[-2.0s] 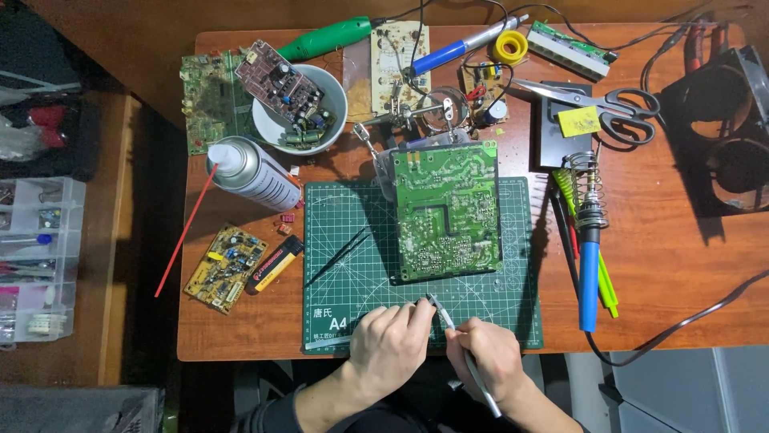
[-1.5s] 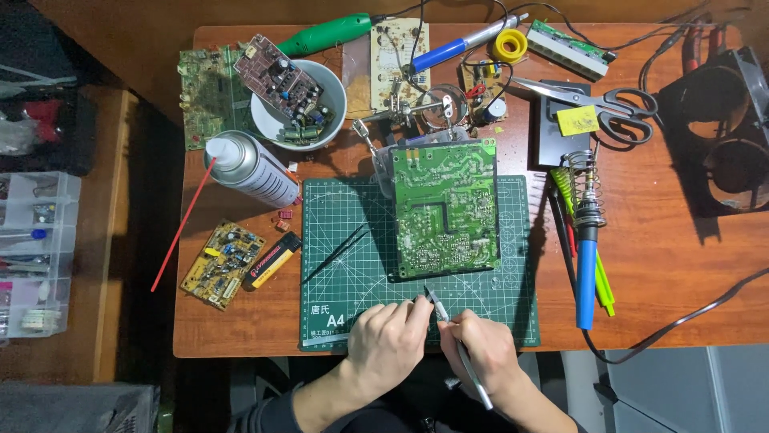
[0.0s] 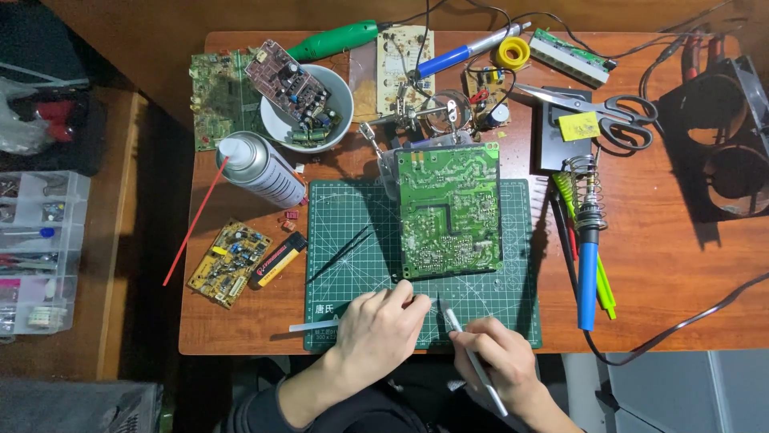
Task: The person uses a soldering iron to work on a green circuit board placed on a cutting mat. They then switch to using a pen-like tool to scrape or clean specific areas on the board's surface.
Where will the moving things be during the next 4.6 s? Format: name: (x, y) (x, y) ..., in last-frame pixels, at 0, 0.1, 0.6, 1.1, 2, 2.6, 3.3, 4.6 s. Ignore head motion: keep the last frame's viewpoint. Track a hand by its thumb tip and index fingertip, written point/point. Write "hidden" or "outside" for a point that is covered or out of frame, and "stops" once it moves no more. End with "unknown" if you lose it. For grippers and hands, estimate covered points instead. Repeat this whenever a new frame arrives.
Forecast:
silver craft knife: (473, 358) (473, 357) (472, 357) (486, 361) (486, 354) stops
right hand: (456, 340)/(458, 340) (457, 337)/(463, 342) (455, 337)/(461, 340) (469, 335)/(487, 357) (469, 331)/(478, 349) (469, 337)/(486, 343) (473, 326)/(485, 343) (471, 327)/(484, 347)

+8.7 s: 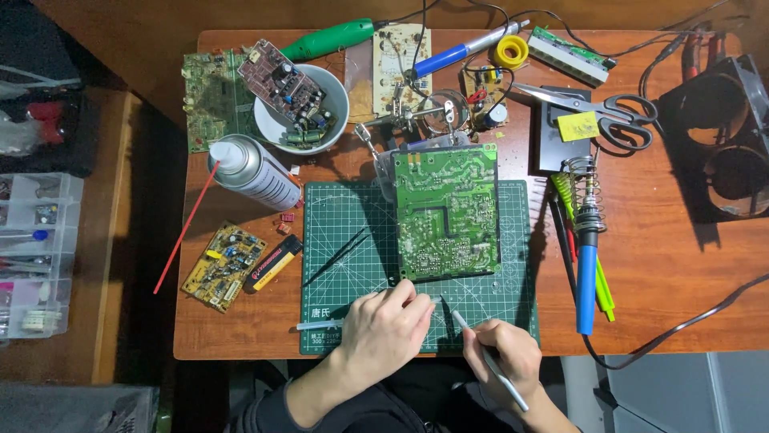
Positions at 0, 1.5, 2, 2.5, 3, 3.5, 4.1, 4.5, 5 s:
silver craft knife: (485, 354) (494, 358) (495, 340) (491, 339) (488, 341) (499, 353) (480, 357) stops
translucent hot glue stick: (330, 324) (317, 318) (319, 318) (318, 315) (316, 314) (316, 316) (319, 330) stops
left hand: (433, 304)/(419, 311) (420, 302)/(409, 301) stops
right hand: (466, 331)/(482, 351) (469, 337)/(482, 348) (475, 327)/(476, 325) (468, 326)/(472, 320) (470, 325)/(474, 319) (497, 339)/(491, 341) (464, 344)/(463, 346) (450, 339)/(468, 352) (452, 344)/(466, 348)

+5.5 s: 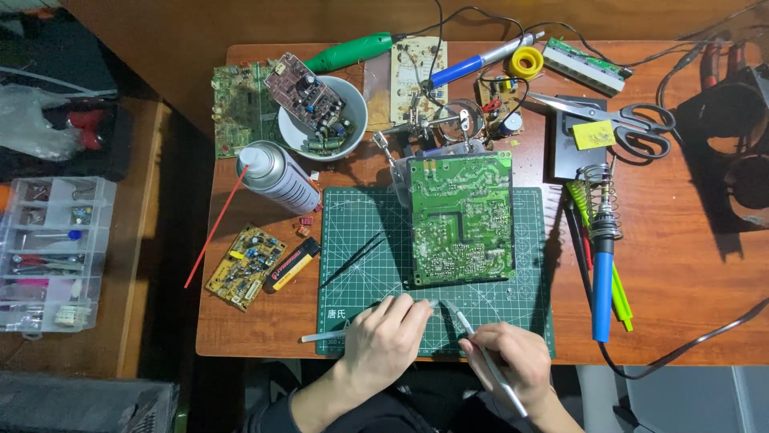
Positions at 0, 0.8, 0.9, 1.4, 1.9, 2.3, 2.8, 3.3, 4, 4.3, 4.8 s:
silver craft knife: (487, 360) (472, 362) (473, 364) (470, 364) (470, 363) (466, 363) (462, 360) (460, 353) (461, 354) stops
left hand: (431, 309)/(424, 308) (434, 309)/(418, 321) (432, 309)/(418, 322) (429, 310)/(420, 313) (431, 307)/(416, 325) (429, 307)/(416, 329) (424, 311)/(419, 320) stops
right hand: (462, 342)/(476, 346) (455, 344)/(467, 358) (454, 344)/(465, 355) (452, 344)/(464, 353) (450, 344)/(461, 351) (447, 344)/(459, 353) (446, 341)/(457, 351) (444, 331)/(456, 341) (444, 336)/(457, 343) (450, 340)/(453, 335) (448, 339)/(454, 345)

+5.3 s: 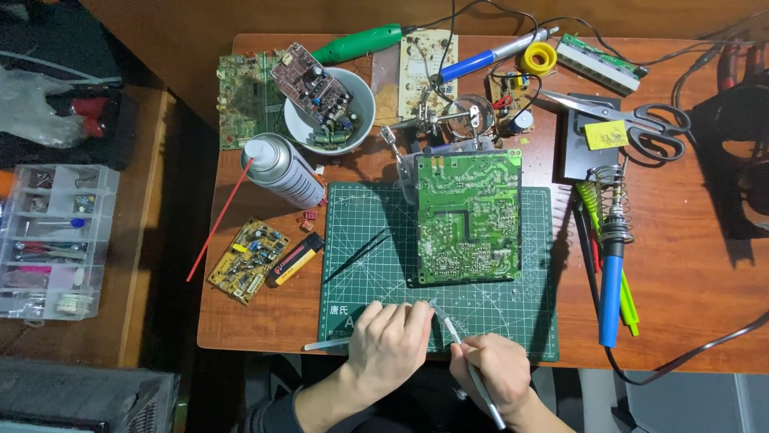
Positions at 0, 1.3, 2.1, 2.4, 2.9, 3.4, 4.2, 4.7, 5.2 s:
silver craft knife: (470, 366) (466, 365) (462, 359) (461, 357) (469, 366) (467, 367) (479, 372) (482, 372) (486, 372)
right hand: (455, 346)/(465, 359) (454, 344)/(466, 362) (449, 335)/(461, 350) (447, 330)/(460, 347) (453, 344)/(465, 357) (453, 345)/(462, 355) (462, 351)/(472, 364) (463, 349)/(476, 368) (469, 347)/(482, 367)

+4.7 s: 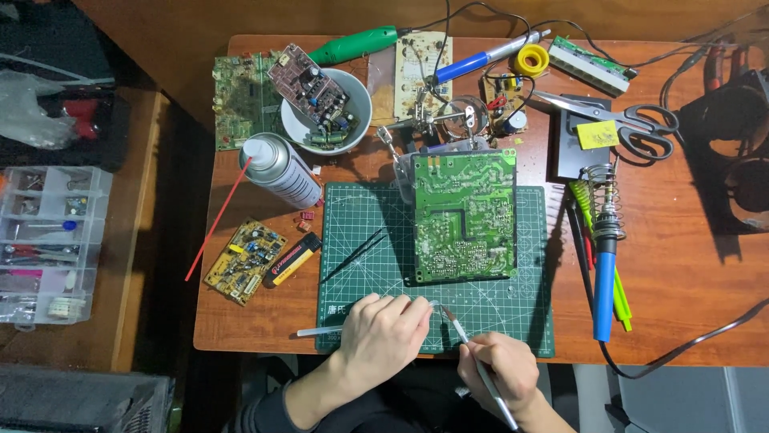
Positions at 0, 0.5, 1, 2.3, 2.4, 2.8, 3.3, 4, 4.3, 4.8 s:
silver craft knife: (481, 368) (485, 368) (482, 364) (476, 367) (476, 368) (472, 370) (485, 368) (526, 364) (529, 354) (522, 327)
translucent hot glue stick: (330, 330) (330, 328) (334, 323) (333, 325) (333, 325) (340, 330) (328, 326) (324, 310) (316, 316) hidden
left hand: (431, 307)/(416, 321) (426, 310)/(418, 320) (427, 311)/(419, 323) (429, 305)/(418, 317) (430, 306)/(417, 318) (429, 312)/(422, 326) (425, 304)/(412, 313) (423, 300)/(408, 305) (415, 300)/(410, 293) (421, 283)/(417, 274)
right hand: (462, 345)/(474, 364) (467, 343)/(480, 363) (474, 334)/(479, 363) (464, 334)/(480, 367) (464, 334)/(479, 367) (461, 339)/(475, 369) (473, 340)/(477, 361) (512, 338)/(515, 352) (512, 329)/(519, 335) (503, 304)/(501, 308)

